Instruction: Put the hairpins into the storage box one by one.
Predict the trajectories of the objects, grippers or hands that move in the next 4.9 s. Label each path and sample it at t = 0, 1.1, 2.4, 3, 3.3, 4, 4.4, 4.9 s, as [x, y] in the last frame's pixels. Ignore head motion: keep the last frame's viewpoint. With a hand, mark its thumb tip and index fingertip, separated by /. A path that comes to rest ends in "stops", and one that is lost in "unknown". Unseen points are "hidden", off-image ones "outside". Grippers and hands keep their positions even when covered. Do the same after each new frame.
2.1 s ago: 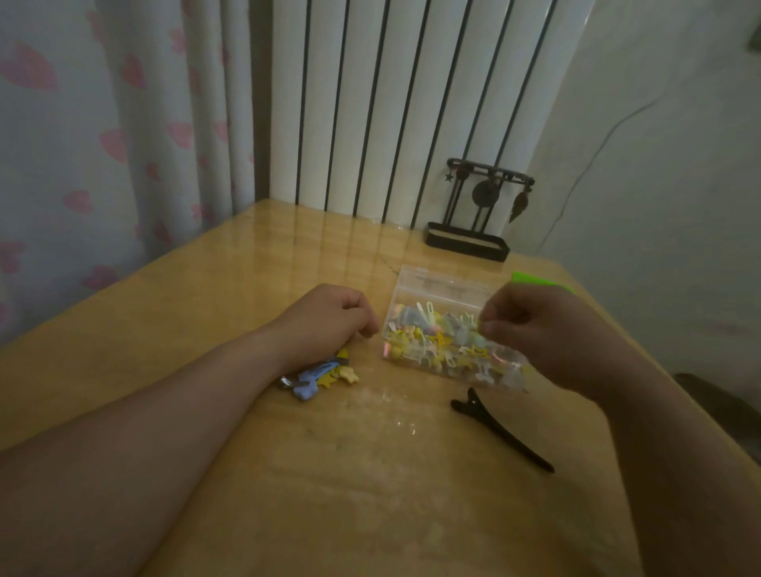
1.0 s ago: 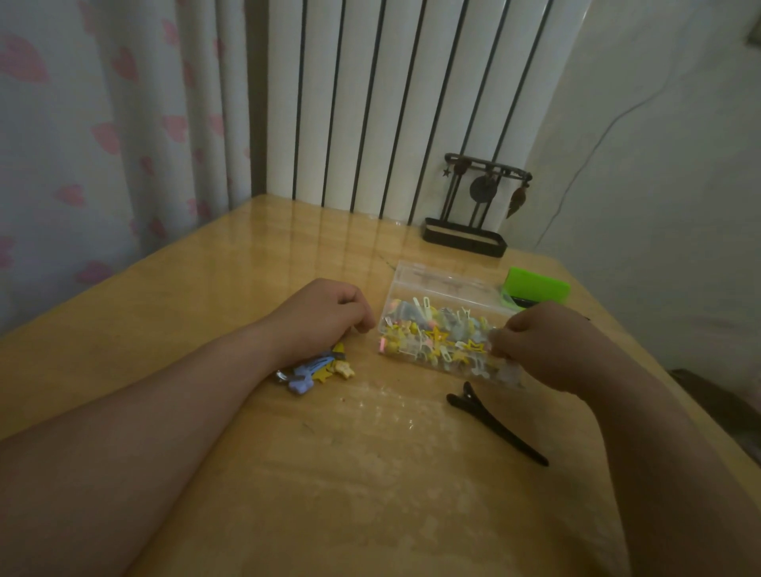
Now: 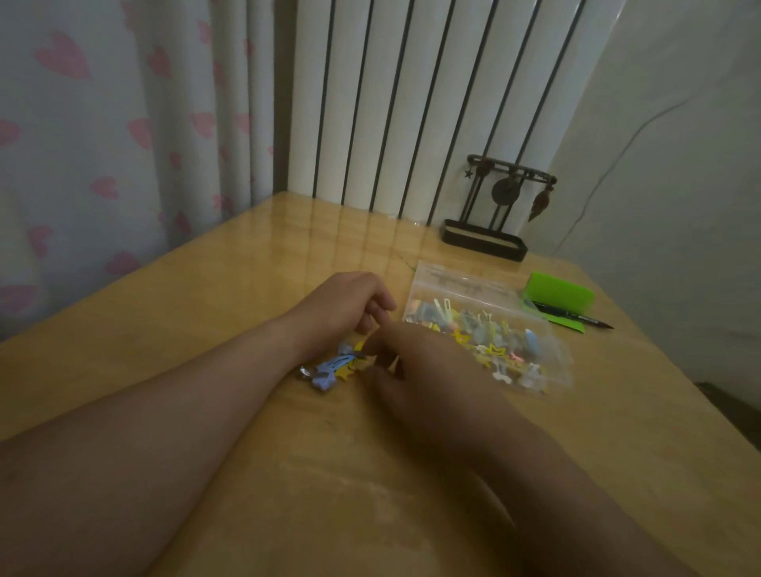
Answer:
small blue decorated hairpin: [332, 366] [332, 366] [332, 366] [332, 366] [332, 366] hidden hidden [455, 291]
right hand: [372, 365]/[363, 350] [455, 308]/[455, 305] [525, 335]/[532, 355] [400, 333]/[401, 339] [370, 353]/[355, 327] [365, 350]/[363, 337] [364, 346]/[363, 334] [461, 289]/[463, 306]

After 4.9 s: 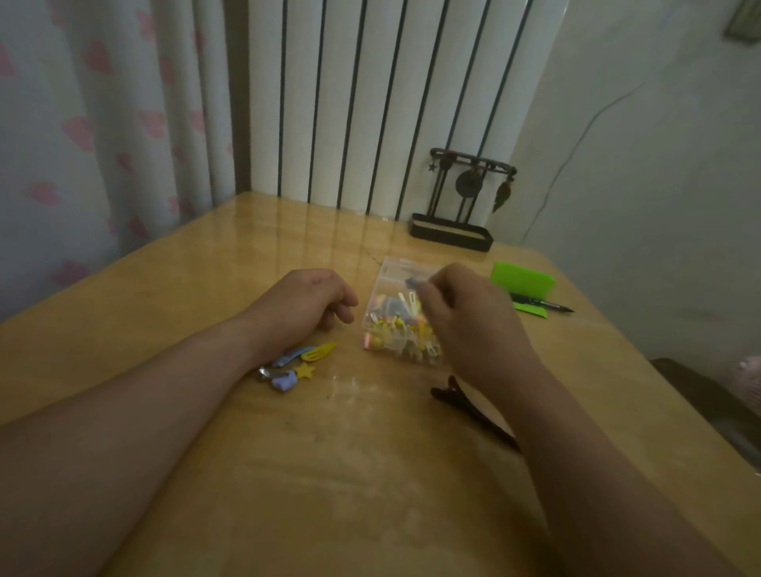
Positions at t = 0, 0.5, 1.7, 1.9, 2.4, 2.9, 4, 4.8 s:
small blue decorated hairpin: [415, 283] [495, 321] hidden hidden hidden hidden hidden hidden
yellow snap hairpin: [317, 352] [317, 352] [317, 352] [317, 352] [310, 356] hidden [462, 329] hidden
right hand: [421, 281]/[424, 298] [507, 316]/[509, 332] [445, 293]/[448, 309] [360, 328]/[355, 327] [319, 351]/[320, 347] [317, 345]/[322, 335] [472, 325]/[473, 340] [370, 328]/[368, 329]

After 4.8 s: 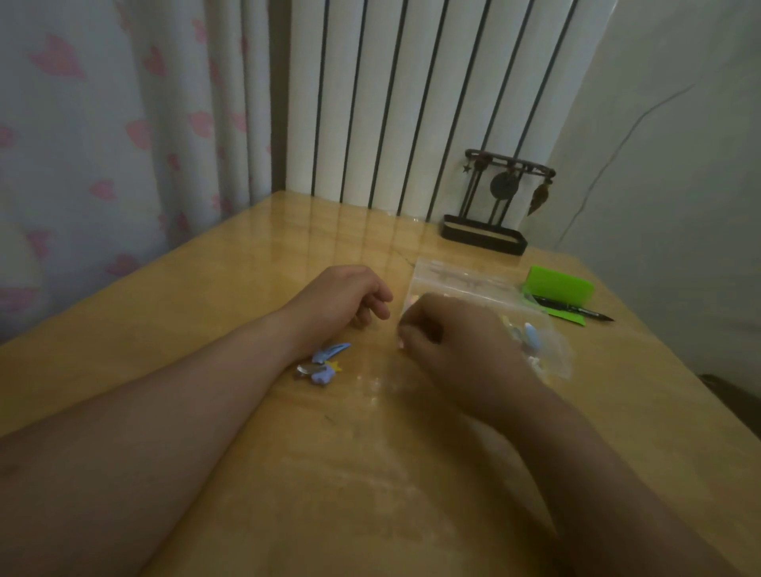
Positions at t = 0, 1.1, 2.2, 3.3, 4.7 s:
lavender hairpin with metal clip: [321, 375] [339, 368] [528, 331] hidden hidden
right hand: [404, 328]/[402, 328] [326, 373]/[323, 358] [527, 340]/[542, 358] [530, 335]/[539, 347] [385, 316]/[381, 327]

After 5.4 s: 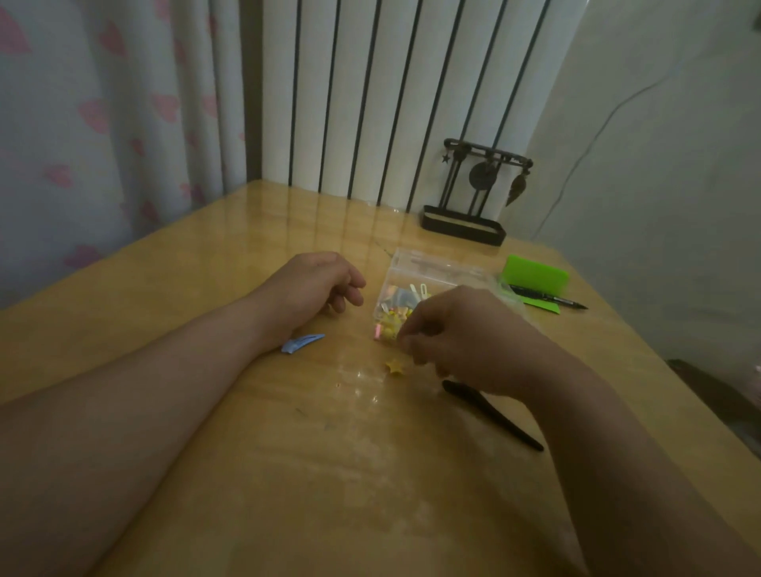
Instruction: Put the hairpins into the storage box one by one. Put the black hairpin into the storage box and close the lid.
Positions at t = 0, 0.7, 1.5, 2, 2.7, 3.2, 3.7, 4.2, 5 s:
long black hairpin: [490, 410] [490, 410] [490, 410] [490, 410] [490, 410] [490, 410] [490, 410] [490, 410] [474, 402]
blue snap hairpin: [302, 343] [302, 343] [302, 343] [302, 343] [304, 360] [471, 268] [449, 314] hidden hidden
left hand: [342, 279]/[360, 288] [341, 278]/[360, 289] [344, 279]/[363, 288] [339, 271]/[360, 280] [334, 266]/[355, 274] [335, 268]/[355, 276] stops
right hand: [404, 338]/[399, 342] [489, 298]/[477, 303] [498, 328]/[491, 339] [329, 347]/[302, 329] [312, 350]/[314, 351] [478, 271]/[470, 279] [457, 317]/[460, 336] [471, 292]/[478, 318] [412, 399]/[437, 394]

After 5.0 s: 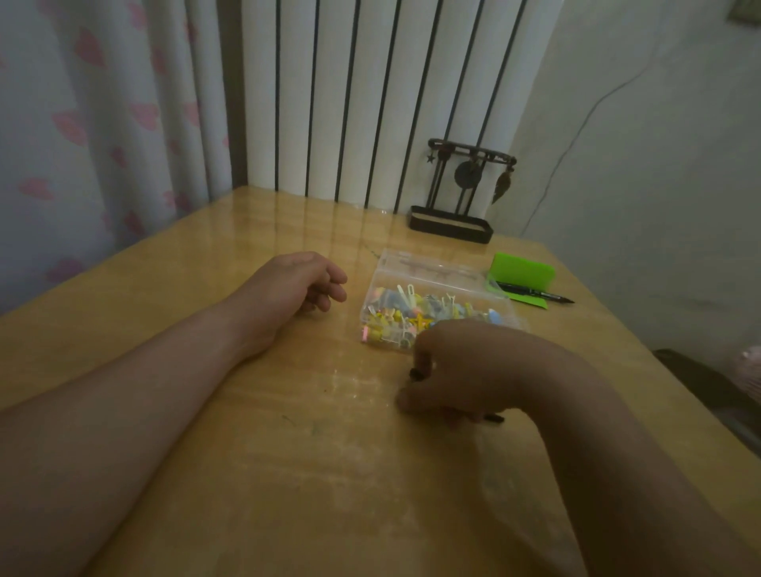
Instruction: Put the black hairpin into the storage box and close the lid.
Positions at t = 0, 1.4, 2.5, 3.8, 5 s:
clear plastic storage box: [434, 305] [434, 305] [434, 305] [433, 330] [295, 247]
long black hairpin: [461, 400] [472, 325] [467, 330] [467, 330] [316, 256]
left hand: [321, 278]/[343, 284] [322, 277]/[345, 283] [342, 256]/[357, 256] [376, 296]/[382, 282] [255, 265]/[255, 221]
right hand: [402, 399]/[427, 393] [479, 329]/[485, 323] [504, 303]/[501, 288] [503, 318]/[501, 316] [321, 276]/[339, 255]

